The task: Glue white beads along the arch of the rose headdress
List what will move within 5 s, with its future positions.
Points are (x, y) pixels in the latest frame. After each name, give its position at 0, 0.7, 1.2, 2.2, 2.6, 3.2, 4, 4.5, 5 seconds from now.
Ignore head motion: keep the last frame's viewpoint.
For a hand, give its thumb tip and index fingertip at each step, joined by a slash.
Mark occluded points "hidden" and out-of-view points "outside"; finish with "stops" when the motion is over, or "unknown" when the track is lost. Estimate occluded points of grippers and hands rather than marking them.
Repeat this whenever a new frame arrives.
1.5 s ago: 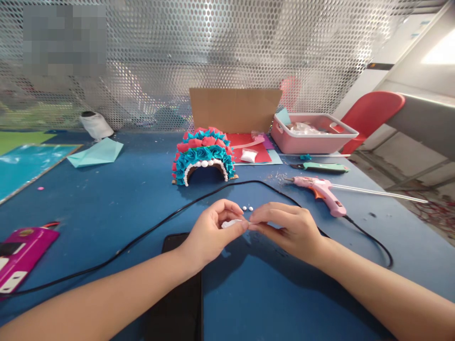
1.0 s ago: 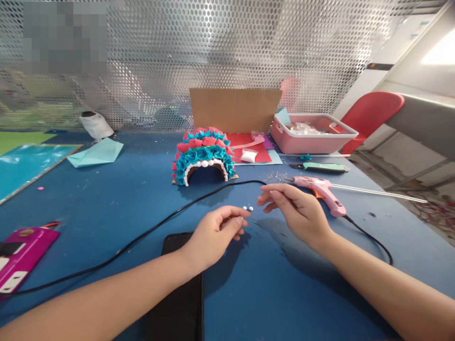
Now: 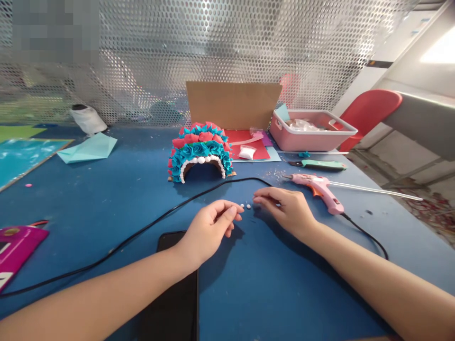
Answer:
white clay lump: hidden (232, 216) (230, 217) (230, 217) (230, 218) (234, 225) hidden hidden hidden
left hand: (238, 207)/(242, 212) (236, 204)/(242, 213) (234, 203)/(242, 211) (232, 201)/(242, 212) (231, 201)/(242, 212) (253, 228)/(249, 211) (253, 224)/(246, 215) (249, 218)/(245, 214) (250, 217)/(245, 214)
right hand: (258, 198)/(255, 201) (258, 196)/(258, 202) (257, 202)/(257, 202) (254, 206)/(253, 205) (256, 207)/(251, 203) (250, 236)/(243, 230) (269, 208)/(263, 210) (276, 191)/(264, 187) (272, 197)/(269, 196)

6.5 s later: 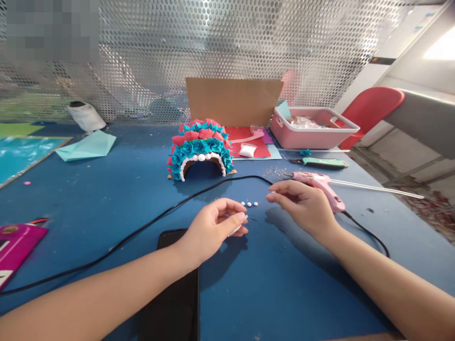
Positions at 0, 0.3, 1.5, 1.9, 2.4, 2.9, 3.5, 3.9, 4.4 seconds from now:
white clay lump: (235, 229) (236, 228) (228, 219) (232, 221) (232, 221) (236, 227) (237, 226) (233, 227) (233, 226)
left hand: (249, 215)/(244, 214) (248, 214)/(244, 213) (237, 203)/(234, 205) (240, 207)/(237, 208) (241, 206)/(239, 208) (256, 231)/(248, 215) (257, 229)/(243, 210) (254, 229)/(244, 215) (254, 228)/(246, 218)
right hand: (269, 194)/(270, 196) (267, 195)/(269, 197) (265, 202)/(260, 200) (262, 205)/(256, 204) (262, 202)/(258, 203) (256, 239)/(243, 225) (258, 235)/(250, 232) (259, 231)/(254, 232) (286, 189)/(276, 186)

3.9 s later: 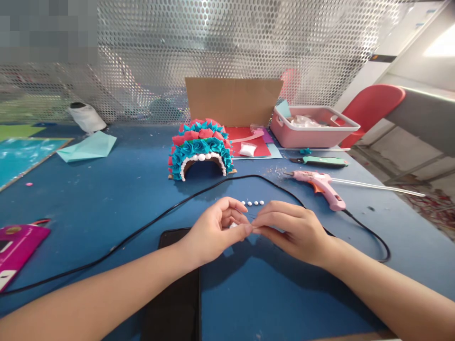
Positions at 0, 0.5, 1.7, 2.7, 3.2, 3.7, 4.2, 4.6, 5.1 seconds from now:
left hand: (255, 227)/(244, 214) (254, 227)/(247, 217) (253, 225)/(246, 217) (252, 224)/(246, 217) (252, 224)/(245, 216) (252, 224)/(246, 216) (255, 226)/(241, 218) (259, 235)/(245, 210) (255, 224)/(241, 205)
right hand: (259, 229)/(254, 231) (286, 188)/(276, 185) (272, 192)/(273, 196) (270, 199)/(270, 202) (266, 201)/(271, 204) (270, 203)/(264, 204) (252, 239)/(243, 216) (256, 235)/(247, 230) (260, 227)/(255, 229)

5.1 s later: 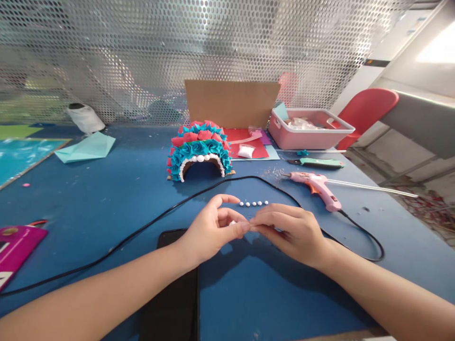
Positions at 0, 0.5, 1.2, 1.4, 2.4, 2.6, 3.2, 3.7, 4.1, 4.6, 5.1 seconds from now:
white clay lump: (234, 224) (234, 225) hidden hidden hidden hidden (243, 223) (243, 222) (244, 223) (239, 219) (242, 228)
left hand: (252, 224)/(239, 205) (253, 226)/(252, 219) (252, 223)/(249, 218) (253, 223)/(249, 218) (251, 225)/(247, 221) (251, 226)/(247, 221) (249, 223)/(246, 220) (249, 222)/(245, 219) (250, 223)/(246, 220) (250, 223)/(244, 209) (258, 235)/(248, 212)
right hand: (258, 227)/(253, 229) (284, 190)/(273, 187) (270, 196)/(272, 200) (272, 193)/(270, 198) (275, 202)/(274, 204) (272, 206)/(277, 207) (276, 199)/(274, 202) (271, 200)/(273, 204) (273, 203)/(266, 201) (274, 207)/(268, 200) (259, 238)/(249, 232)

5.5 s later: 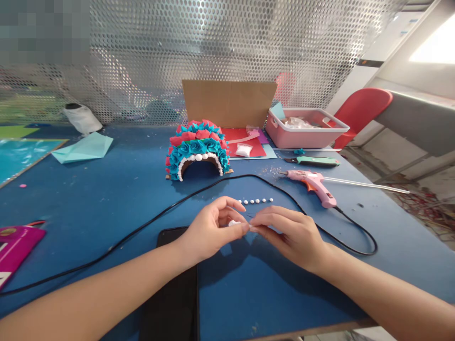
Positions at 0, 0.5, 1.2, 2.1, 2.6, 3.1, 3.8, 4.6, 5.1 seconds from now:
white clay lump: (234, 223) (229, 217) (231, 223) (228, 222) hidden hidden (222, 201) (224, 196) (243, 220)
small white bead: hidden (264, 207) hidden hidden hidden hidden hidden (240, 214) (240, 214)
left hand: (251, 226)/(243, 213) (247, 217)/(247, 215) (251, 225)/(246, 217) (236, 198)/(241, 220) (228, 193)/(219, 233) (229, 194)/(224, 230) (221, 193)/(231, 196) (226, 194)/(230, 189) (251, 222)/(256, 222)
right hand: (258, 228)/(252, 228) (269, 205)/(261, 203) (259, 219)/(255, 220) (285, 184)/(283, 187) (274, 196)/(275, 198) (268, 200)/(265, 200) (240, 207)/(237, 207) (246, 217)/(237, 209) (252, 224)/(244, 217)

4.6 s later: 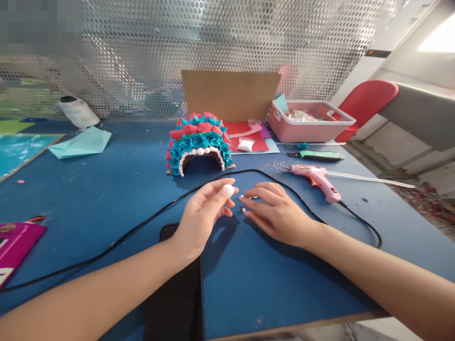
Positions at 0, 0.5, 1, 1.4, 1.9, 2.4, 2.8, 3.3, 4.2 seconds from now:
white clay lump: (228, 190) (248, 215) (252, 218) (249, 219) (245, 221) (250, 210) (244, 207) (236, 203) (232, 205)
left hand: (231, 188)/(234, 183) (257, 217)/(261, 217) (255, 213)/(254, 222) (251, 214)/(249, 222) (258, 223)/(254, 229) (254, 213)/(252, 217) (250, 207)/(248, 215) (236, 191)/(244, 197) (233, 189)/(239, 200)
right hand: (250, 212)/(241, 204) (258, 219)/(249, 213) (259, 217)/(255, 216) (257, 219)/(254, 218) (268, 198)/(260, 196) (262, 205)/(260, 202) (261, 206)/(261, 204) (269, 193)/(265, 198) (265, 197)/(258, 198)

